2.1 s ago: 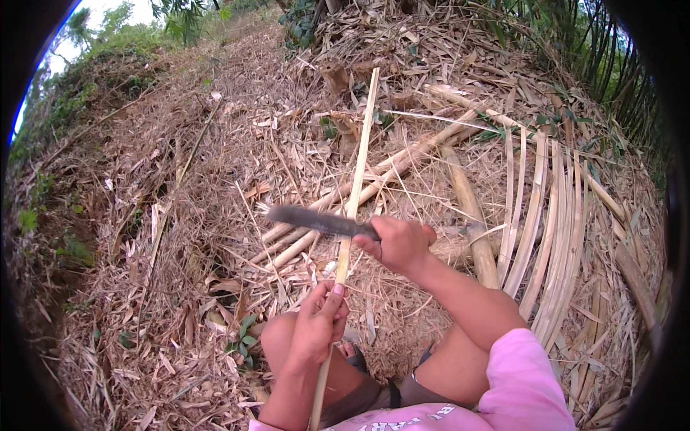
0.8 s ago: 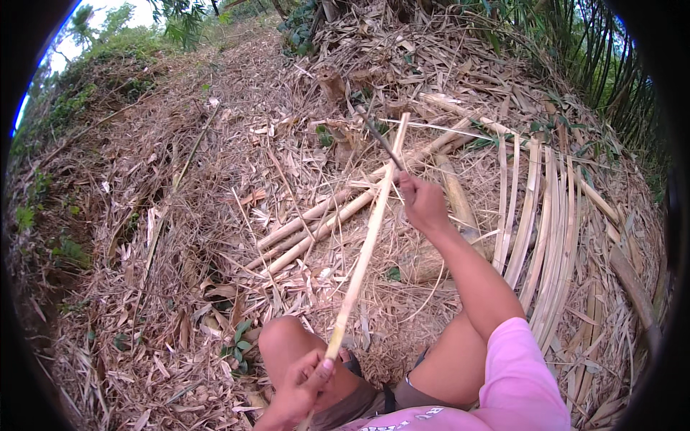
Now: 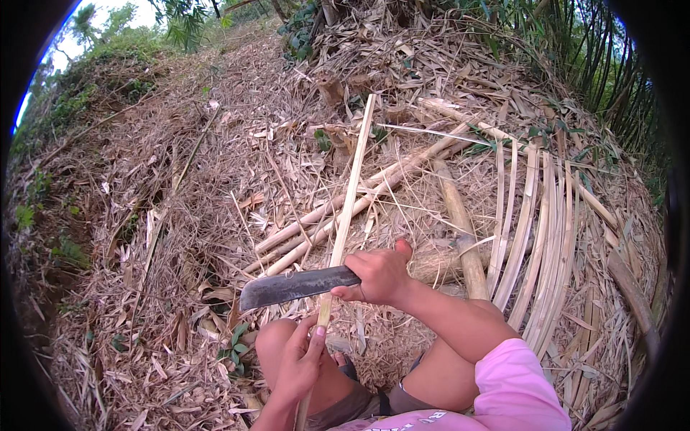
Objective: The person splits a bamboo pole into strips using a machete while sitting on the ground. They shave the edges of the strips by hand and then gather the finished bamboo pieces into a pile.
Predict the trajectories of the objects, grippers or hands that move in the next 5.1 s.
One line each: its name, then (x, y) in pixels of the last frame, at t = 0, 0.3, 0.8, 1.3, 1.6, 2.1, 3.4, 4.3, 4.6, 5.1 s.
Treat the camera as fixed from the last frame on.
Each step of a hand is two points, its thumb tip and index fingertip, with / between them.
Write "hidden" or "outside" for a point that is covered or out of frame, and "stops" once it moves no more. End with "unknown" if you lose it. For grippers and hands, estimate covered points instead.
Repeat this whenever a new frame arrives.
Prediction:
machete with reddish-brown handle: (327, 280) (311, 312) (319, 305) (319, 267) (329, 244) (328, 253) (371, 307) (372, 322) stops
long pale bamboo strip: (335, 262) (322, 276) (330, 261) (330, 255) (332, 265) (322, 274) (233, 173) (320, 172) (345, 164) (334, 178)
left hand: (322, 329)/(328, 326) (318, 306)/(324, 301) (326, 296)/(334, 301) (322, 294)/(329, 310) (324, 298)/(331, 316) (310, 314)/(317, 335) (243, 186)/(254, 196) (313, 213)/(322, 231) (333, 213)/(339, 231) (327, 211)/(334, 228)
right hand: (330, 296)/(355, 271) (321, 324)/(343, 298) (329, 314)/(357, 280) (334, 288)/(367, 266) (340, 267)/(369, 253) (351, 245)/(374, 239) (365, 312)/(370, 316) (306, 59)/(312, 53) (330, 94)/(332, 89) (348, 122)/(348, 119)

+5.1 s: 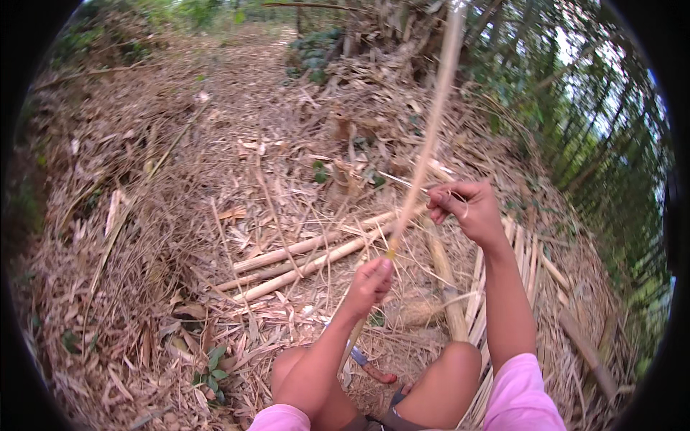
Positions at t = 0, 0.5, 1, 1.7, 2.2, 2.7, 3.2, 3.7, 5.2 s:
long pale bamboo strip: (399, 233) (323, 228) (334, 239) (508, 339) hidden hidden hidden hidden hidden
bundle of split bamboo strips: (517, 280) (517, 280) (517, 280) (517, 280) (517, 280) (517, 280) (517, 280) (520, 316) (514, 309)
left hand: (388, 261)/(388, 276) (328, 236)/(337, 254) (347, 239)/(354, 237) (372, 278)/(371, 280) (318, 322)/(313, 319) (293, 333)/(283, 331) (304, 324)/(292, 326) (291, 329)/(278, 330) (302, 333)/(284, 327)
right hand: (440, 195)/(434, 190) (544, 240)/(552, 225) (423, 315)/(424, 313) (487, 383)/(482, 391) (481, 372)/(484, 372) (498, 360)/(498, 360) (562, 282)/(560, 279) (480, 315)/(497, 310) (483, 339)/(517, 331)

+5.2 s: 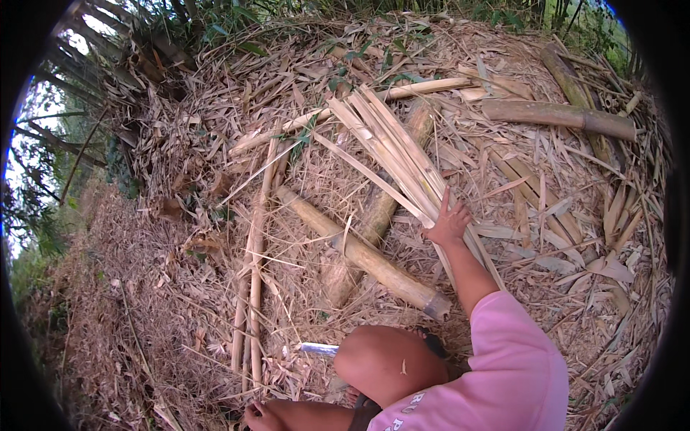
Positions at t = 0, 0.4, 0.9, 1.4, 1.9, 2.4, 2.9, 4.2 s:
bundle of split bamboo strips: (415, 183) (415, 180) (422, 181) (429, 187) (403, 196) (419, 196) stops
left hand: (258, 403)/(253, 404) (258, 403)/(260, 408) (255, 405)/(259, 409) (258, 402)/(260, 405) (258, 399)/(260, 401) outside outside outside
right hand: (427, 229)/(452, 188) (437, 227)/(456, 196) (443, 229)/(459, 199) (439, 233)/(460, 201) (362, 258)/(370, 225) (312, 329)/(316, 312) (307, 329)/(312, 312) (314, 326)/(324, 312)

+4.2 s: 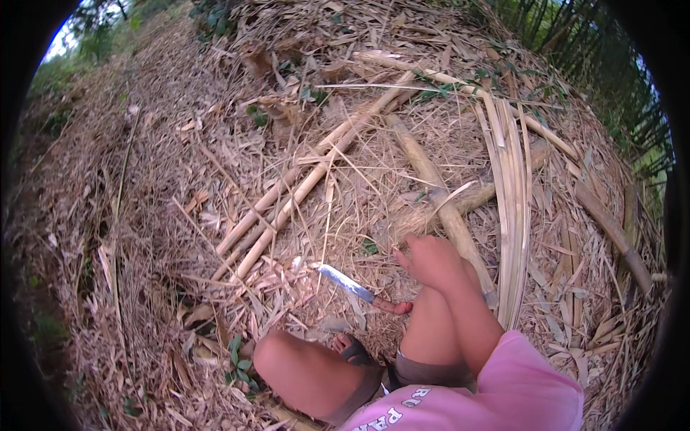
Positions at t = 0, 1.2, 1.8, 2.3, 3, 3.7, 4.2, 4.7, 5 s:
machete with reddish-brown handle: (363, 293) (363, 293) (363, 293) (363, 293) (363, 293) (363, 293) (360, 298) (309, 317) (252, 288)
left hand: (294, 384)/(268, 375) outside/(203, 408) outside/(225, 358) outside/(212, 430) outside (297, 414)/(292, 407) (384, 304)/(379, 315) (317, 336)/(316, 351) (270, 315)/(267, 344)
right hand: (398, 255)/(411, 247) (576, 417)/(571, 418) outside outside (586, 361)/(577, 364) (453, 410)/(470, 388) (465, 392)/(475, 374) (483, 411)/(486, 416) outside/(513, 421)

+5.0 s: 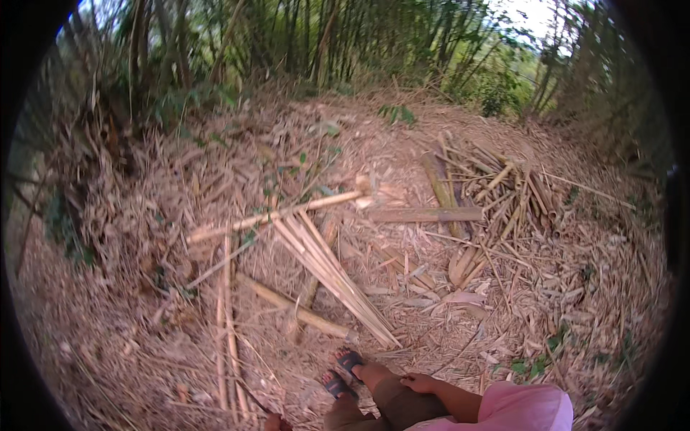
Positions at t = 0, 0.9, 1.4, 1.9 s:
machete with reddish-brown handle: (262, 407) (308, 266) (344, 167) (344, 119)
left hand: (275, 410)/(283, 419) (321, 294)/(325, 310) (370, 170)/(367, 177) (358, 119)/(358, 122)
right hand: (399, 383)/(402, 377) (443, 337)/(442, 344) (563, 104)/(564, 100) (483, 61)/(482, 63)

